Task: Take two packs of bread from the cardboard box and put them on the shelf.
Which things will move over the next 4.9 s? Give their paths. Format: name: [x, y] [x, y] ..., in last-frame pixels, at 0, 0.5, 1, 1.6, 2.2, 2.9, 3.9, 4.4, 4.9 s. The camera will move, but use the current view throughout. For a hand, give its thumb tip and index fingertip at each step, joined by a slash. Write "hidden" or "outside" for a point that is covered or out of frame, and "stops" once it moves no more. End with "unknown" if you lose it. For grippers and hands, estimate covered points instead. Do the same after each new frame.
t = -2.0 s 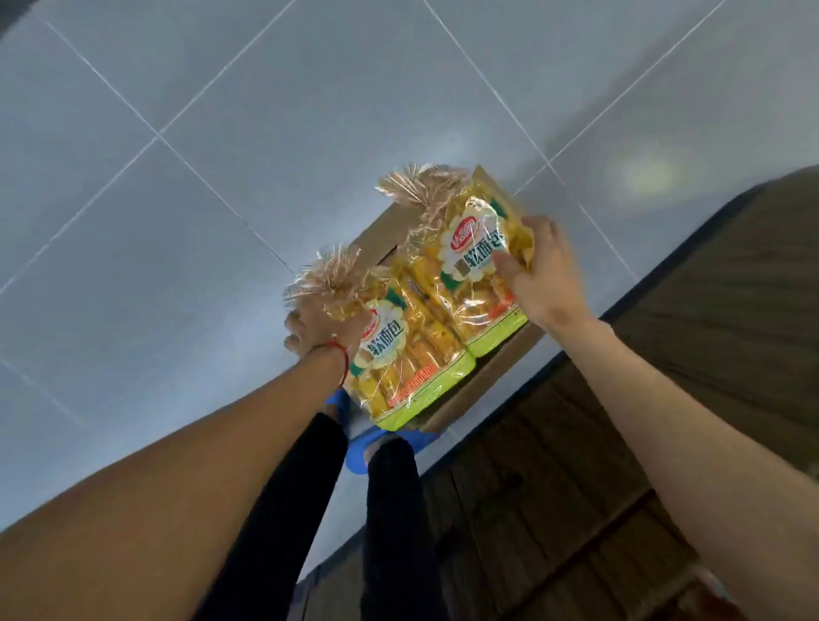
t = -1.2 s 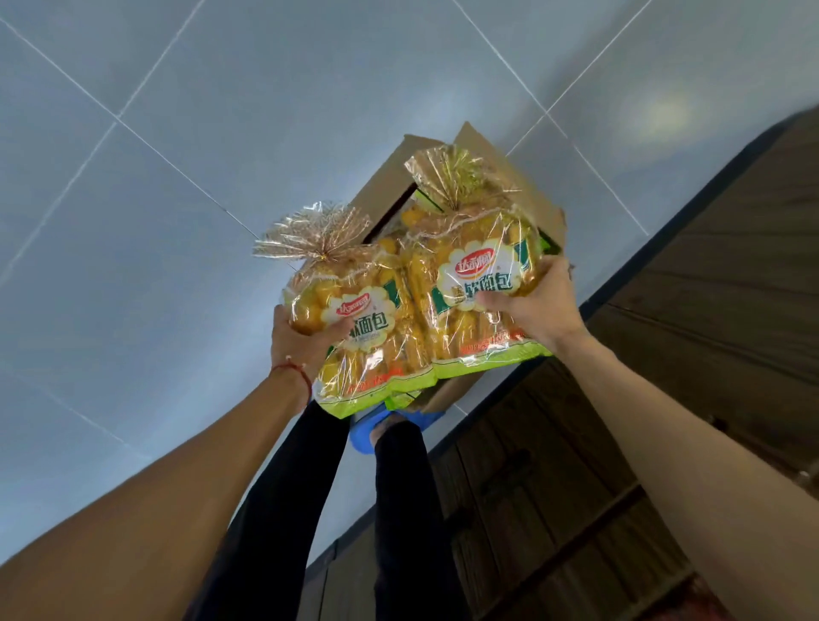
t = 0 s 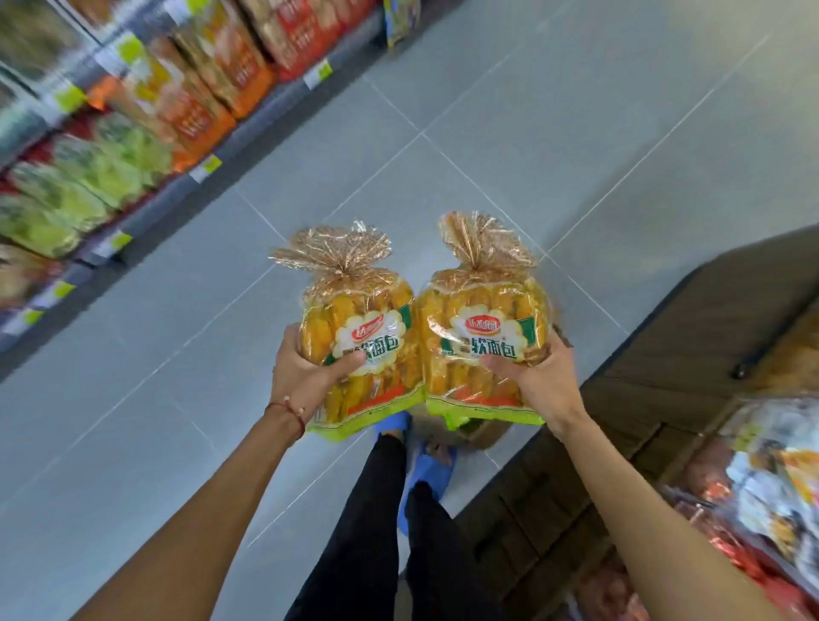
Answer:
gold-tied bag of bread: [362, 346] [89, 360] outside outside outside outside outside stops
gold-tied bag of bread: [486, 341] [333, 307] outside outside outside outside outside outside outside
left hand: [366, 356]/[326, 328] [81, 382]/[19, 328] outside outside outside outside outside outside outside
right hand: [483, 362]/[507, 329] [345, 344]/[396, 260] outside outside outside outside outside outside outside

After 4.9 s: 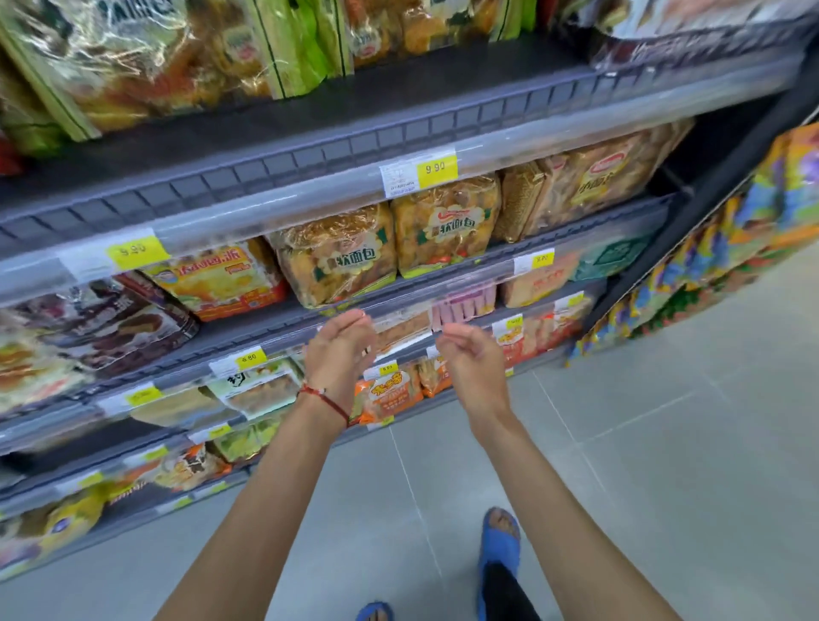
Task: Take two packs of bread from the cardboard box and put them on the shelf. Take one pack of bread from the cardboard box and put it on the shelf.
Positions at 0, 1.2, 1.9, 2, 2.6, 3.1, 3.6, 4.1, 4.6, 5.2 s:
flat green-edged bread pack: outside outside outside outside outside outside outside outside outside [207, 592]
left hand: [374, 328]/[368, 313] outside outside outside outside outside outside outside outside outside
right hand: [441, 349]/[438, 337] outside outside outside outside outside outside outside outside [391, 571]/[533, 457]

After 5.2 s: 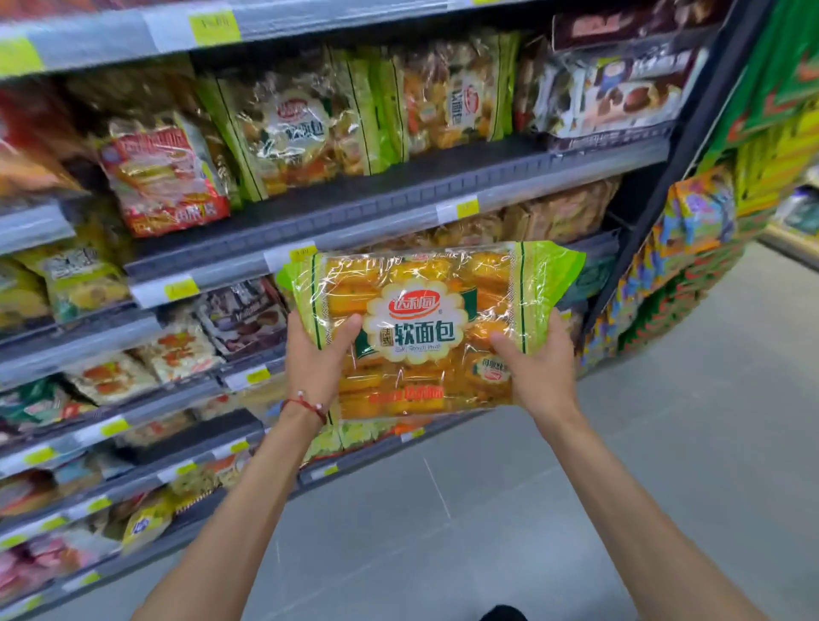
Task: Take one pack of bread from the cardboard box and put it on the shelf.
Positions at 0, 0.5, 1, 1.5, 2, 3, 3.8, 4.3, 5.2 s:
flat green-edged bread pack: [420, 330] [389, 200] [326, 151] [317, 162] [307, 161] stops
left hand: [360, 311]/[303, 291] [350, 161]/[296, 159] [282, 111]/[240, 106] [279, 121]/[236, 119] [300, 159]/[273, 158] [492, 443]/[506, 433] outside outside outside
right hand: [488, 322]/[537, 295] [446, 170]/[483, 147] [377, 121]/[404, 102] [359, 138]/[393, 120] [397, 153]/[402, 132] [530, 503]/[536, 482] outside outside outside

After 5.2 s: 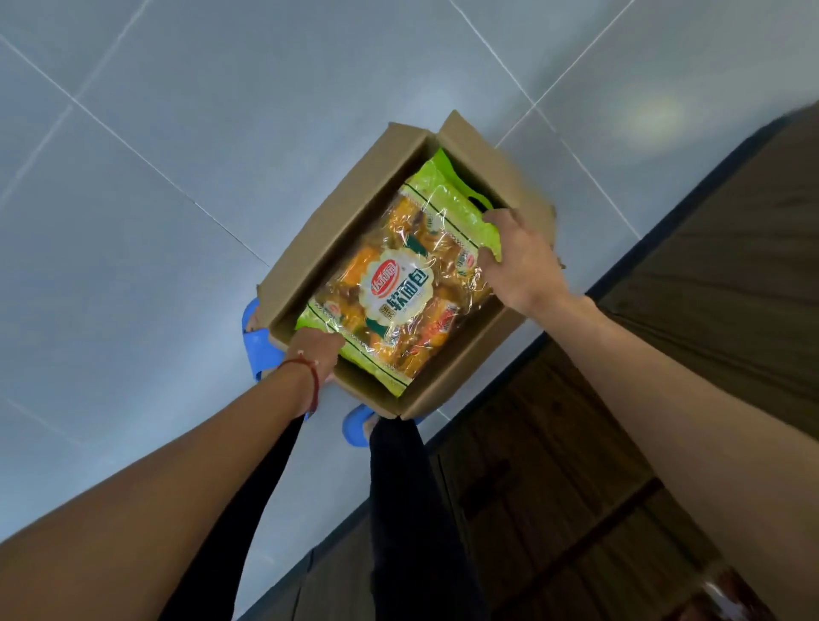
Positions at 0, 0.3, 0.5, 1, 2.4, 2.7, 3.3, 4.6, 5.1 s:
flat green-edged bread pack: [402, 282] [403, 281] [402, 279] [401, 278] outside hidden hidden hidden hidden
left hand: [338, 342]/[335, 348] [346, 337]/[337, 342] [359, 327]/[329, 333] [366, 296]/[334, 313] unknown
right hand: [480, 250]/[485, 215] [478, 223]/[489, 190] [474, 225]/[488, 190] [433, 251]/[476, 202] unknown

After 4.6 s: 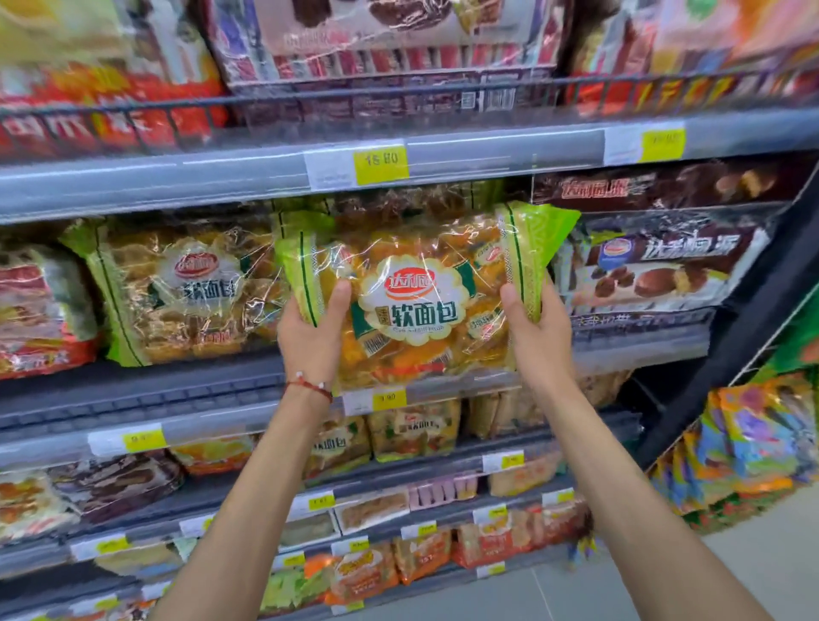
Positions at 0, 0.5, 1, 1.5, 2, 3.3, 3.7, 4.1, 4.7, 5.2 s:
flat green-edged bread pack: [416, 294] [415, 264] [417, 266] stops
left hand: [349, 279]/[316, 280] [369, 240]/[332, 252] [368, 249]/[326, 262] [381, 314]/[354, 300] [420, 462]/[430, 445] unknown
right hand: [509, 282]/[518, 261] [486, 249]/[500, 239] [485, 256]/[498, 251] [476, 322]/[477, 306] [463, 495]/[467, 478] unknown

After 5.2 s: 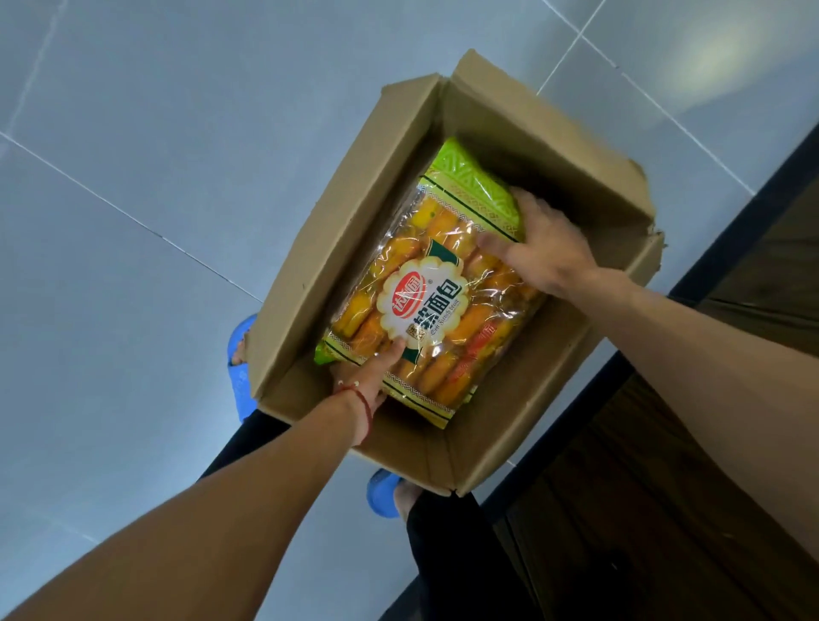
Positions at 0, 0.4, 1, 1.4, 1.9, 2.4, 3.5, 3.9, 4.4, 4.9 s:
flat green-edged bread pack: [429, 292] [423, 317] [193, 543] hidden hidden hidden hidden hidden hidden hidden
left hand: [410, 339]/[367, 348] [378, 343]/[330, 357] outside unknown
right hand: [477, 233]/[511, 190] [496, 263]/[526, 228] unknown

